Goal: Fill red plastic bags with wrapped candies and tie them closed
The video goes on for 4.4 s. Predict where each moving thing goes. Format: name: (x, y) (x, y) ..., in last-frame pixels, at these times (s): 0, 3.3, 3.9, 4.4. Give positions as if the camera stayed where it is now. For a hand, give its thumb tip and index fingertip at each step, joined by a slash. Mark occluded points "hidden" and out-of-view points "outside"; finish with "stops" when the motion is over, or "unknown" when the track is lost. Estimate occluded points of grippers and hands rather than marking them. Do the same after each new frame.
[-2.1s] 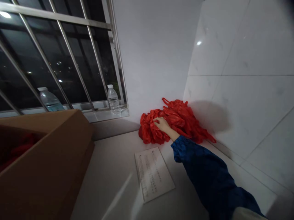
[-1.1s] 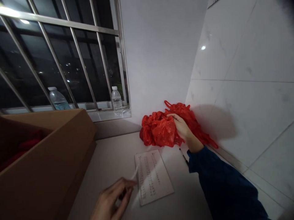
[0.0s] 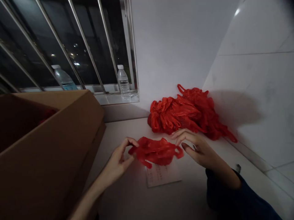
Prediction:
left hand: (136, 149)/(138, 146) (143, 147)/(144, 147) (152, 154)/(150, 158) (157, 157)/(154, 161)

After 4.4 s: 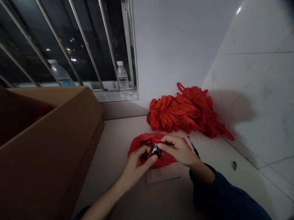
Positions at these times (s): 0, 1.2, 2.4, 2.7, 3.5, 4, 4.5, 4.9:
dark candy with white print: hidden hidden hidden hidden (151, 143) (149, 143) (149, 145) (159, 148)
left hand: (156, 154)/(153, 159) (159, 155)/(160, 157) (140, 160)/(143, 149) (141, 149)/(145, 143) (146, 147)/(145, 149) (139, 142)/(144, 138) (145, 142)/(145, 146) (145, 149)/(148, 147)
right hand: (158, 144)/(159, 148) (155, 139)/(161, 146) (160, 147)/(160, 146) (154, 149)/(152, 144) (154, 144)/(154, 142) (154, 148)/(152, 139) (153, 150)/(152, 142) (162, 147)/(160, 146)

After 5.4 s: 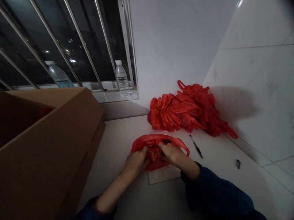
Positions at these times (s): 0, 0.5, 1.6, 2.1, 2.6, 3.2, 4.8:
red and gold candy packet: hidden hidden (161, 147) (152, 152) (152, 148) stops
small red wrapped candy: hidden hidden hidden (166, 142) (162, 145) (153, 147) (160, 152)
left hand: (147, 160)/(149, 156) (148, 155)/(149, 140) (143, 143)/(145, 136) (146, 151)/(148, 151) (145, 155)/(148, 153) (153, 150)/(150, 155) (146, 159)/(147, 156)

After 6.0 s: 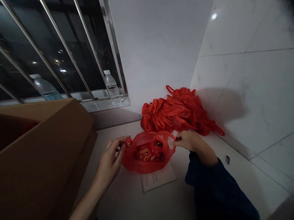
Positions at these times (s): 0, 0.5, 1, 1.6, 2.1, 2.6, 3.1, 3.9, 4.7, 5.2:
red plastic bag with candies: (147, 153) (148, 153) (155, 166) (150, 168) (145, 164) (148, 155) (150, 156) (151, 157) (179, 161) (178, 152)
left hand: (125, 145)/(129, 139) (104, 127)/(99, 126) (151, 139)/(149, 130) (144, 140)/(147, 129) (134, 135)/(135, 131) (130, 135)/(128, 130) (149, 150)/(148, 141) (148, 150)/(150, 150) (188, 150)/(174, 138) (191, 134)/(178, 136)
right hand: (173, 142)/(180, 145) (187, 115)/(184, 113) (152, 133)/(144, 131) (160, 143)/(151, 142) (164, 145)/(170, 147) (171, 139)/(167, 141) (149, 156)/(149, 139) (149, 152)/(147, 144) (179, 139)/(174, 138) (170, 170)/(159, 148)

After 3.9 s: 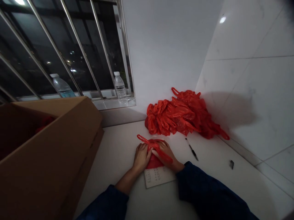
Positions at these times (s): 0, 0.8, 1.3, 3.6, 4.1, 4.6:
red plastic bag with candies: (154, 155) (183, 158) (182, 150) hidden hidden hidden
left hand: (152, 148)/(153, 148) (191, 148)/(178, 137) (195, 133)/(183, 134) unknown
right hand: (153, 151)/(151, 143) (183, 137)/(179, 137) (174, 165)/(164, 145) (168, 152)/(164, 151) (157, 113)/(156, 110) (167, 106)/(166, 106)

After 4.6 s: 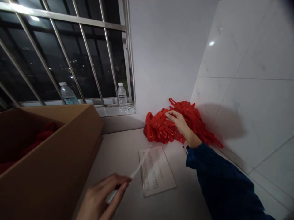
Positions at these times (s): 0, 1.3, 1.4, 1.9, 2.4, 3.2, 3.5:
red plastic bag with dark red packet: (162, 122) (159, 169) (160, 170) (154, 173) (153, 177) (157, 170) (155, 170)
right hand: (167, 115)/(165, 115) (171, 149)/(167, 153) (168, 153)/(164, 156) (169, 165)/(166, 168) (165, 168)/(168, 163) (169, 157)/(168, 154) (165, 180)/(160, 156)

